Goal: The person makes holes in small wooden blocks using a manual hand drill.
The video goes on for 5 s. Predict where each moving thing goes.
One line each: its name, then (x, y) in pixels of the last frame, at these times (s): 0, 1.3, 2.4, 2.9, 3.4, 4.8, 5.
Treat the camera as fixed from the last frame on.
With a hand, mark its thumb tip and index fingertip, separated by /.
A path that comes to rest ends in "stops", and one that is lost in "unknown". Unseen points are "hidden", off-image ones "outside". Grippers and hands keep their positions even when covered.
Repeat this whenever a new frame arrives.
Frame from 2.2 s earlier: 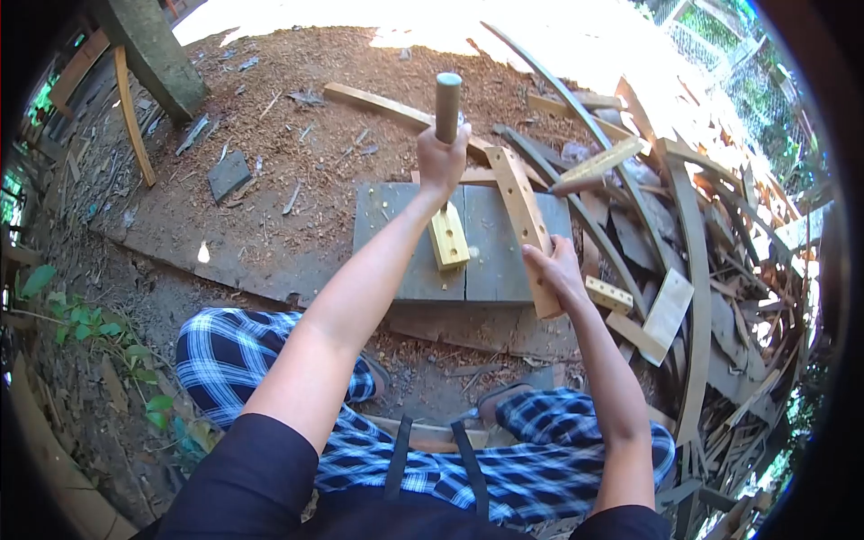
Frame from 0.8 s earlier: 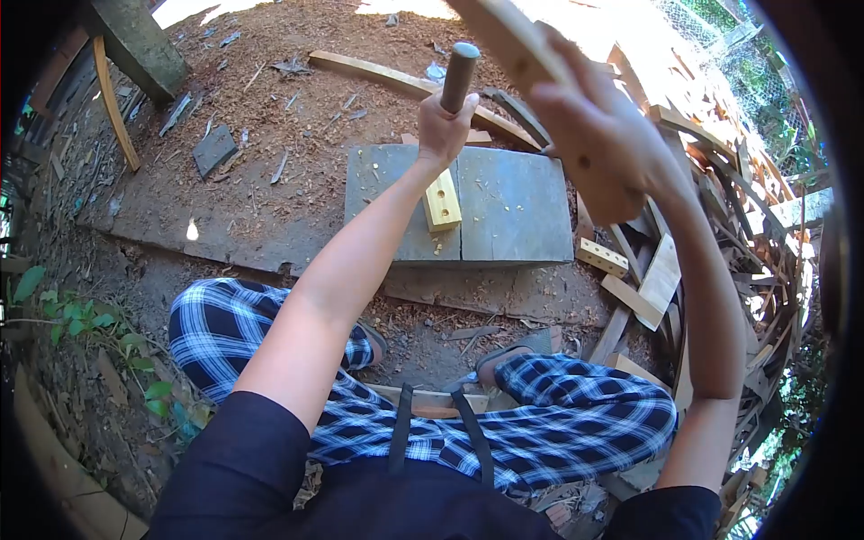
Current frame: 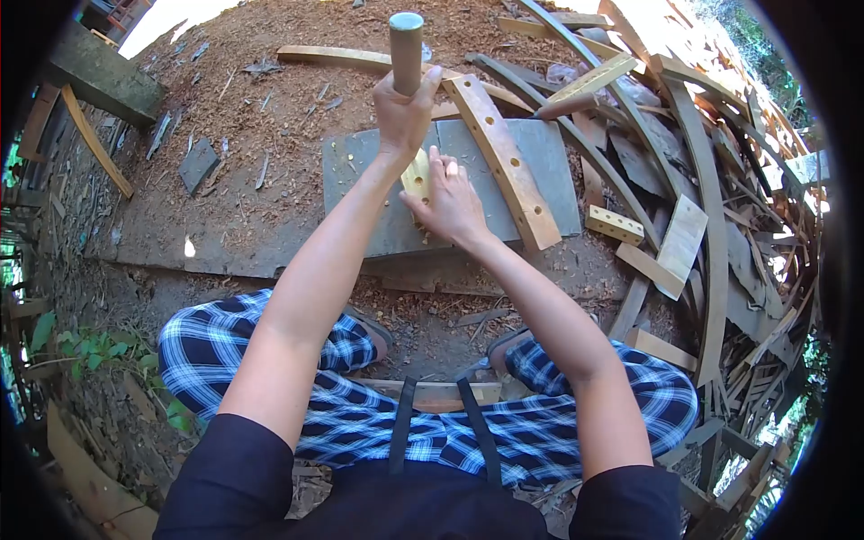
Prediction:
chisel with round wooden handle: (406, 85) (336, 120) (340, 112) (365, 112) stops
small yellow wooden block with three holes: (417, 178) (401, 189) (400, 171) (404, 168) stops
left hand: (439, 69)/(429, 90) (327, 81)/(336, 106) (332, 70)/(339, 101) (361, 66)/(364, 102) (360, 72)/(359, 99) (363, 68)/(364, 91) (359, 66)/(365, 93)
right hand: (408, 191)/(439, 149) (443, 201)/(445, 158) (415, 191)/(427, 161) stops

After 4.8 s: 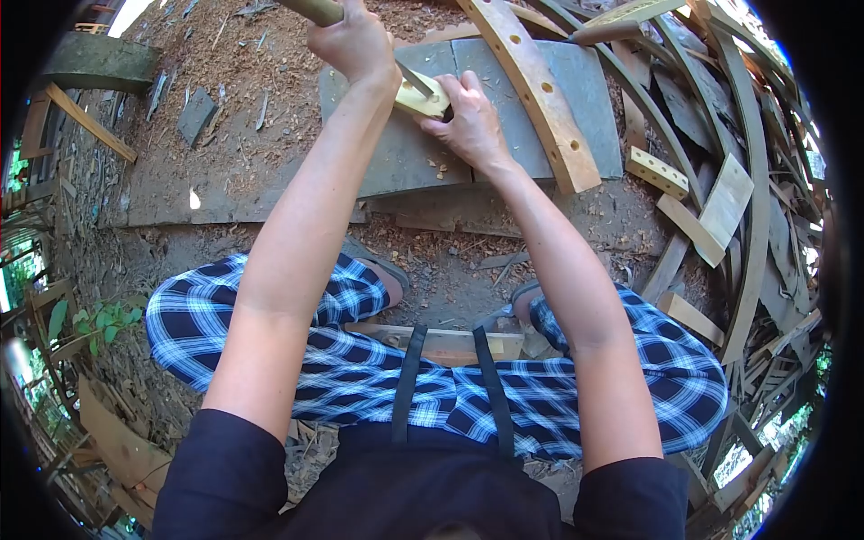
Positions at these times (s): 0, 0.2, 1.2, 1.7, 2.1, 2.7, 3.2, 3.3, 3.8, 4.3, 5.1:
chisel with round wooden handle: (356, 36) (357, 32) (394, 17) (392, 20) (394, 19) (405, 17) (399, 21) (397, 21) (348, 51) (348, 17) (401, 15)
long wooden plank with holes: (537, 85) (537, 85) outside hidden outside (534, 3) (527, 88) stops
left hand: outside/(350, 9) outside/(350, 10) outside outside/(416, 8) outside outside/(428, 11) outside/(427, 16) outside/(419, 12) (337, 8)/(339, 30) outside/(340, 0) outside
right hand: (423, 121)/(437, 84) (422, 121)/(436, 83) outside unknown

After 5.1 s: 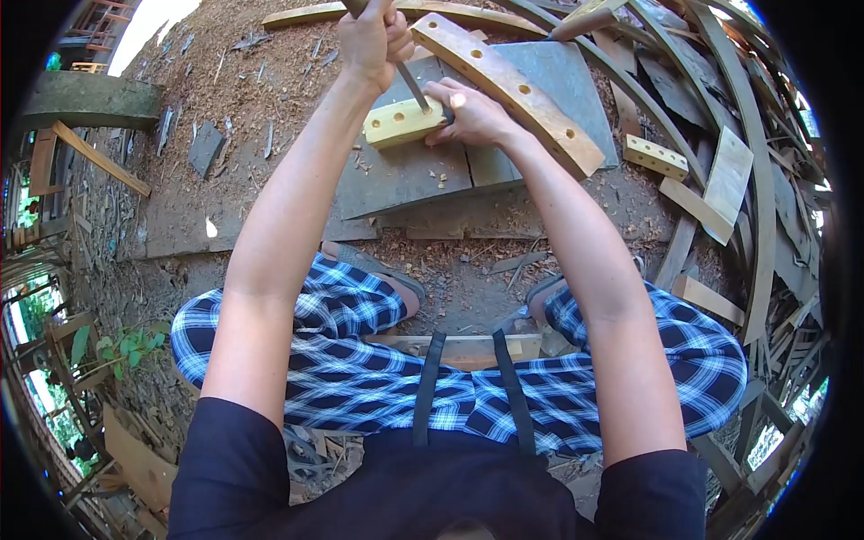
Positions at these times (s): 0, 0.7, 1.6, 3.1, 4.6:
chisel with round wooden handle: (382, 38) (379, 43) (370, 36) (410, 38) (311, 110)
long wooden plank with holes: (513, 90) (513, 90) (500, 78) (545, 11) (536, 90)
small yellow wooden block with three holes: (404, 123) (404, 123) (397, 129) (397, 129) (384, 106)
left hand: outside/(379, 18) outside/(381, 31) (403, 6)/(394, 36) (445, 17)/(435, 44) (264, 82)/(286, 101)
right hand: (431, 138)/(422, 92) (432, 139)/(423, 98) (509, 117)/(528, 67) (538, 36)/outside (381, 126)/(422, 110)

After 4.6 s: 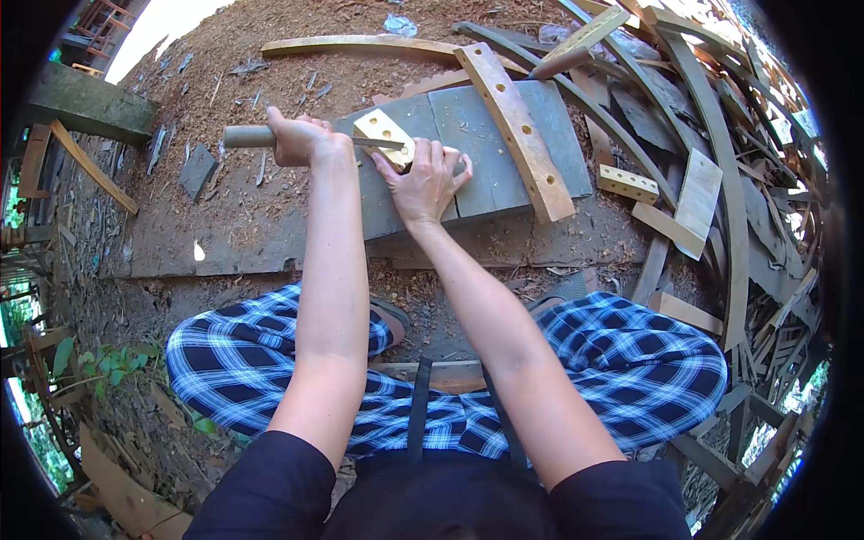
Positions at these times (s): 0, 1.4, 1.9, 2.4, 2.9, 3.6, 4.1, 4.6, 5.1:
chisel with round wooden handle: (313, 139) (326, 76) (342, 74) (342, 73) (342, 73) (342, 71) (343, 70) (342, 71) (354, 62)
small yellow wooden block with three holes: (385, 139) (405, 136) stops
left hand: (270, 108)/(291, 129) (323, 18)/(314, 55) (347, 19)/(339, 57) (346, 18)/(340, 54) (351, 20)/(345, 51) (349, 18)/(343, 52) (350, 17)/(344, 51) (348, 18)/(343, 52) (380, 27)/(371, 56)
right hand: (375, 159)/(413, 145) (441, 144)/(419, 113) (440, 145)/(417, 110) (441, 145)/(417, 111) (441, 144)/(418, 112) (440, 145)/(418, 111) (440, 145)/(417, 110) (440, 144)/(419, 112) (469, 137)/(483, 82)

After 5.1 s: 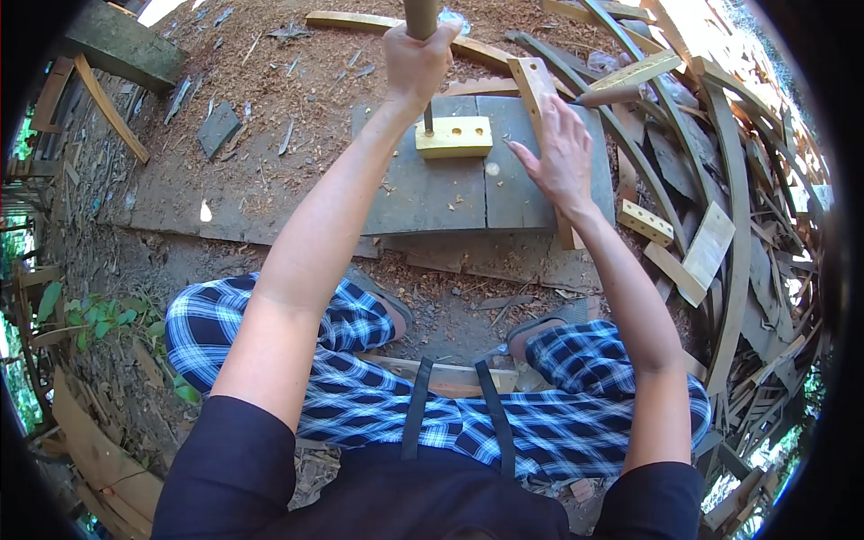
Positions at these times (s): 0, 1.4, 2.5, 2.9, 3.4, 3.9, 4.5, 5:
chisel with round wooden handle: (423, 51) (431, 50) (400, 58) (349, 101) (352, 77) (385, 50) (410, 48) (401, 48)
long wooden plank with holes: (555, 146) (567, 34) (547, 143) stops
left hand: (457, 23)/(443, 50) (470, 38)/(458, 61) (420, 18)/(399, 42) (326, 71)/(326, 87) (328, 34)/(334, 58) (384, 7)/(377, 25) outside/(415, 20) (414, 3)/(408, 20)
right hand: (512, 150)/(539, 100) (558, 25)/(549, 4) (441, 156)/(457, 116) (441, 153)/(462, 115) (446, 175)/(470, 133) stops

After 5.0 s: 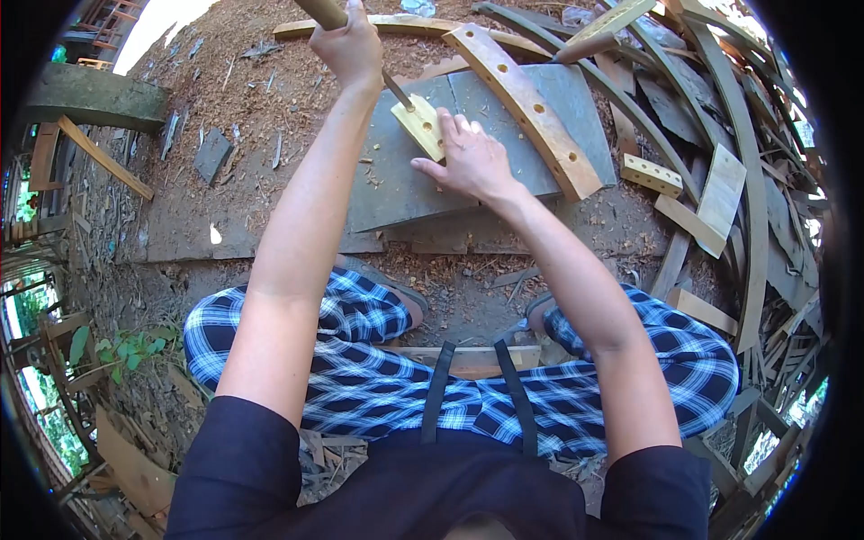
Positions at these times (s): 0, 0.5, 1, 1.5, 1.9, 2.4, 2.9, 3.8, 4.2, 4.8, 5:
chisel with round wooden handle: (355, 46) (365, 35) (385, 43) (392, 44) (393, 44) (387, 40) (340, 87) (361, 58) (377, 53) (383, 54) (369, 56)
long wooden plank with holes: (529, 109) (529, 100) outside outside (514, 97) (521, 112) (521, 112) (521, 112) (521, 112) (521, 112) (512, 105)
small yellow wooden block with three holes: (421, 127) (430, 132) (430, 132) (430, 132) (430, 132) (421, 126) (420, 132) (435, 129) (435, 130) (443, 131) (443, 131)
left hand: (356, 0)/(355, 18) outside/(380, 22) outside/(399, 24) (410, 8)/(405, 20) (414, 6)/(415, 33) (402, 4)/(406, 26) (320, 54)/(319, 65) (369, 10)/(358, 36) (379, 4)/(375, 23) (397, 14)/(397, 35) (384, 25)/(389, 40)
right hand: (425, 156)/(447, 114) (525, 116)/(537, 110) (430, 1)/outside outside (519, 126)/(535, 75) (420, 148)/(438, 109) (423, 155)/(438, 114) (464, 139)/(425, 107) (463, 139)/(424, 108) (489, 124)/(494, 68) (523, 145)/(548, 115)

